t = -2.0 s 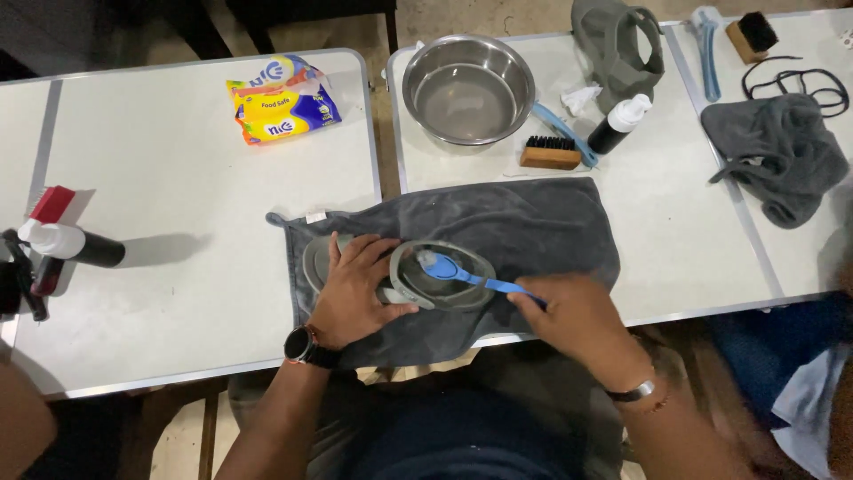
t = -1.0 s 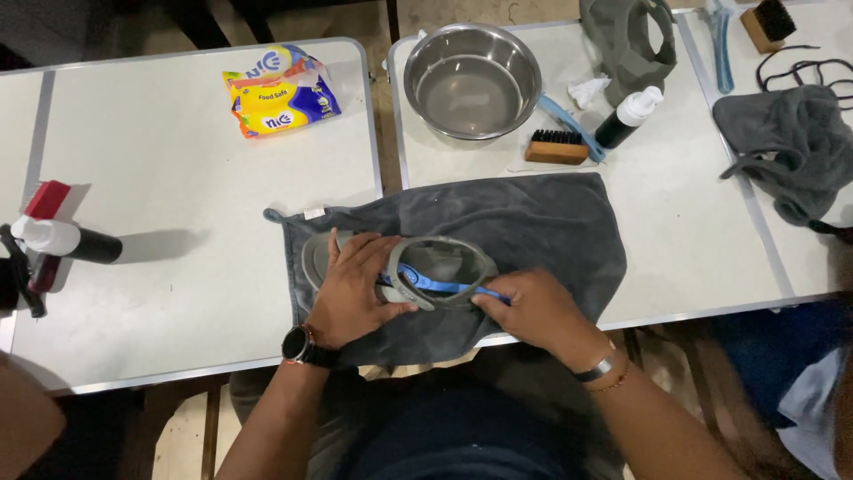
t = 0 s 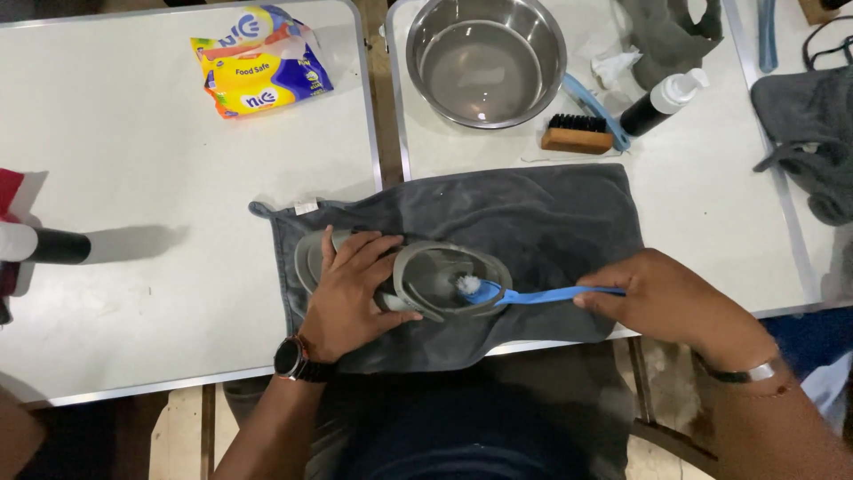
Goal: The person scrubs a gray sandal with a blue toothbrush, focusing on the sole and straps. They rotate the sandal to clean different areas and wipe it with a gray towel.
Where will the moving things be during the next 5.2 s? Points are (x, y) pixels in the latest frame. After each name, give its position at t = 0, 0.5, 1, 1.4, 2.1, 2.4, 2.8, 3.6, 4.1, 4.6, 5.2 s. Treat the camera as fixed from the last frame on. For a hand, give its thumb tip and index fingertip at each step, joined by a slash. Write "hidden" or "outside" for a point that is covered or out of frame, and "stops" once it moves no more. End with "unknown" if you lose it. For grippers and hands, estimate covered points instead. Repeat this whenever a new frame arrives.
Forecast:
bright blue long-handled brush: (536, 295) (507, 289) (560, 286) (472, 292) (484, 300) (545, 296) (501, 302) (525, 303) (473, 294) (526, 293) (540, 296)
right hand: (579, 298)/(576, 311) (547, 293)/(539, 300) (605, 289)/(597, 284) (502, 305)/(514, 317) (523, 312)/(516, 307) (593, 302)/(581, 294) (540, 313)/(531, 308) (569, 310)/(561, 306) (505, 314)/(500, 303) (572, 309)/(563, 294) (587, 311)/(577, 300)

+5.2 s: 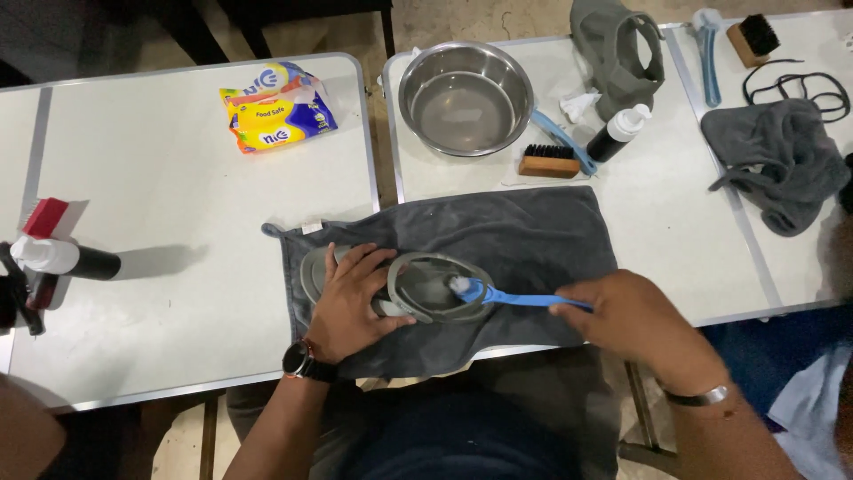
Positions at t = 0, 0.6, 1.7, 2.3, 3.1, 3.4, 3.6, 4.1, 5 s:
bright blue long-handled brush: (520, 299) (513, 294) (492, 296) (477, 296) (548, 300) (576, 282) (547, 274) (516, 259) (514, 257)
left hand: (420, 319)/(401, 269) (418, 319)/(398, 268) (414, 317)/(397, 263) (412, 320)/(398, 264) (414, 321)/(400, 267) (414, 321)/(399, 265) (414, 321)/(400, 264) (418, 322)/(401, 262) (460, 333)/(457, 302)
right hand: (561, 309)/(553, 302) (553, 300)/(544, 295) (528, 299)/(522, 296) (512, 308)/(505, 312) (583, 304)/(580, 310) (619, 291)/(613, 295) (585, 285)/(579, 277) (540, 277)/(542, 271) (541, 276)/(542, 268)

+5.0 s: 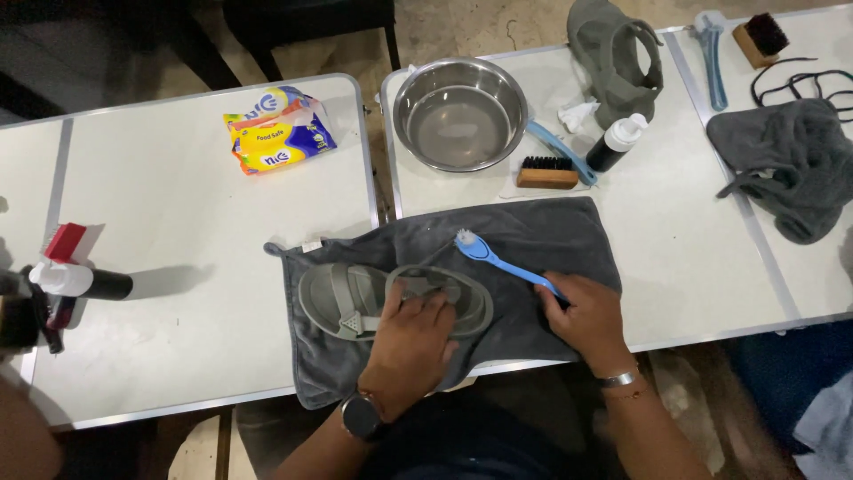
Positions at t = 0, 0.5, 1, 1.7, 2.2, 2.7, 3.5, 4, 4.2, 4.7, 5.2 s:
left hand: (456, 346)/(452, 315) (446, 339)/(456, 327) (452, 334)/(457, 319) (457, 334)/(460, 315) (454, 340)/(463, 297) (361, 323)/(345, 269) (333, 296)/(309, 264) (317, 289)/(299, 269) (313, 291)/(295, 271) (312, 292)/(300, 271) (317, 294)/(303, 272)

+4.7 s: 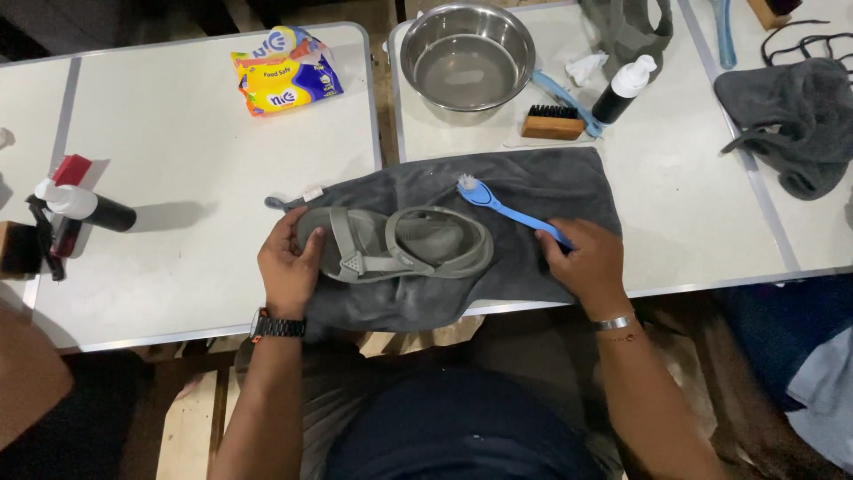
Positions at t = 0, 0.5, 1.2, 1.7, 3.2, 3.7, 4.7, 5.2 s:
gray sandal: (392, 243) (391, 243) (392, 243) (394, 243) (446, 209) (449, 202) (441, 251) (474, 291)
bright blue long-handled brush: (514, 215) (515, 214) (513, 210) (513, 212) (511, 194) stops
left hand: (313, 232)/(302, 211) (318, 234)/(305, 211) (315, 234)/(305, 212) (320, 230)/(308, 207) (376, 259)/(372, 171) (400, 259)/(388, 176) (366, 270)/(380, 209) (363, 275)/(379, 274)
right hand: (535, 232)/(547, 225) (537, 230)/(547, 225) (536, 226)/(546, 223) (538, 226)/(547, 226) (506, 207)/(521, 176) (507, 238)/(522, 200) (519, 247)/(515, 203) (510, 269)/(490, 251)

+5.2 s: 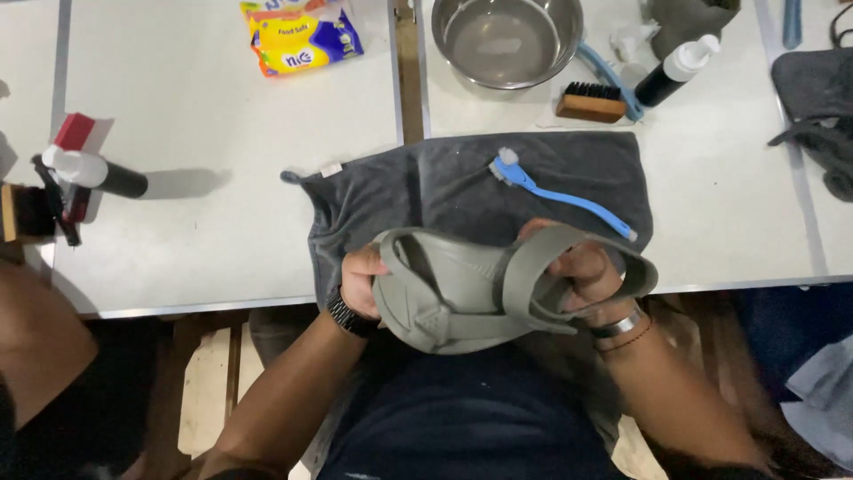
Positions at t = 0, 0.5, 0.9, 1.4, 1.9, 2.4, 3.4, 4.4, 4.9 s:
gray sandal: (504, 285) (497, 278) (482, 263) (507, 243) (492, 229) (465, 242) (449, 215) stops
bright blue long-handled brush: (562, 197) (562, 197) (562, 197) (562, 197) (562, 197) (562, 197) (542, 188) stops
left hand: (390, 260)/(408, 261) (389, 253)/(406, 252) (384, 251)/(409, 218) (448, 301)/(421, 246) (454, 277)/(407, 212) (384, 243)/(391, 197) (472, 265)/(480, 210) (482, 254)/(484, 218) (474, 204)/(458, 192)
right hand: (543, 266)/(523, 245) (546, 261)/(531, 254) (547, 261)/(553, 216) (556, 250)/(589, 233) (542, 248)/(563, 222) (544, 231)/(534, 183) (566, 208)/(570, 187) stops

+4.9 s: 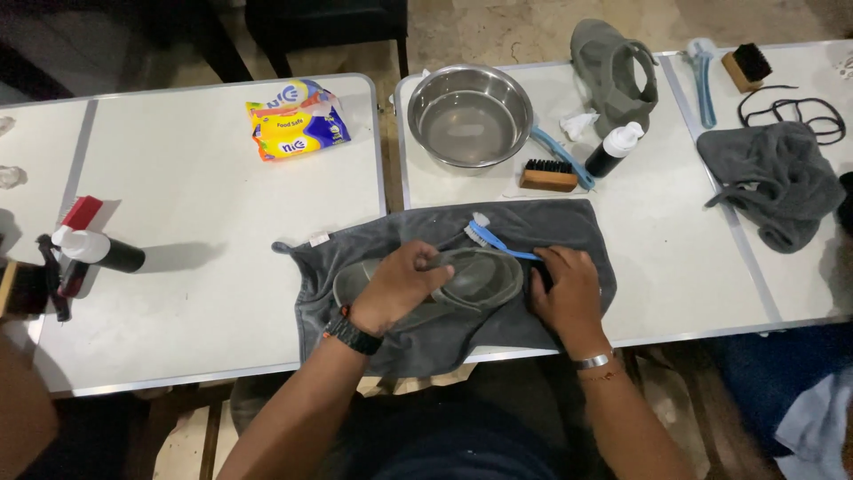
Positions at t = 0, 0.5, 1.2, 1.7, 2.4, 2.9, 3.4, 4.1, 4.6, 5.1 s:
gray sandal: (433, 280) (408, 228) (414, 222) (412, 221) (372, 193) (335, 186) (347, 217) (409, 265) (414, 271) (416, 270)
bright blue long-handled brush: (514, 252) (514, 252) (514, 252) (514, 252) (514, 252) (514, 252) (516, 251) (529, 272) (503, 293) (485, 303)
left hand: (450, 267)/(437, 257) (411, 269)/(406, 225) (358, 277)/(380, 227) (381, 273)/(389, 230) (329, 293)/(328, 188) (267, 253)/(292, 222) (366, 267)/(369, 200) (464, 247)/(470, 236) (474, 293)/(474, 251) (467, 299)/(477, 250)
right hand: (535, 270)/(538, 252) (533, 270)/(535, 252) (534, 270)/(537, 252) (534, 271)/(538, 252) (534, 268)/(536, 250) (531, 269)/(537, 250) (539, 262)/(539, 252) (552, 296)/(548, 280) (526, 315)/(519, 300) (512, 330)/(503, 306)

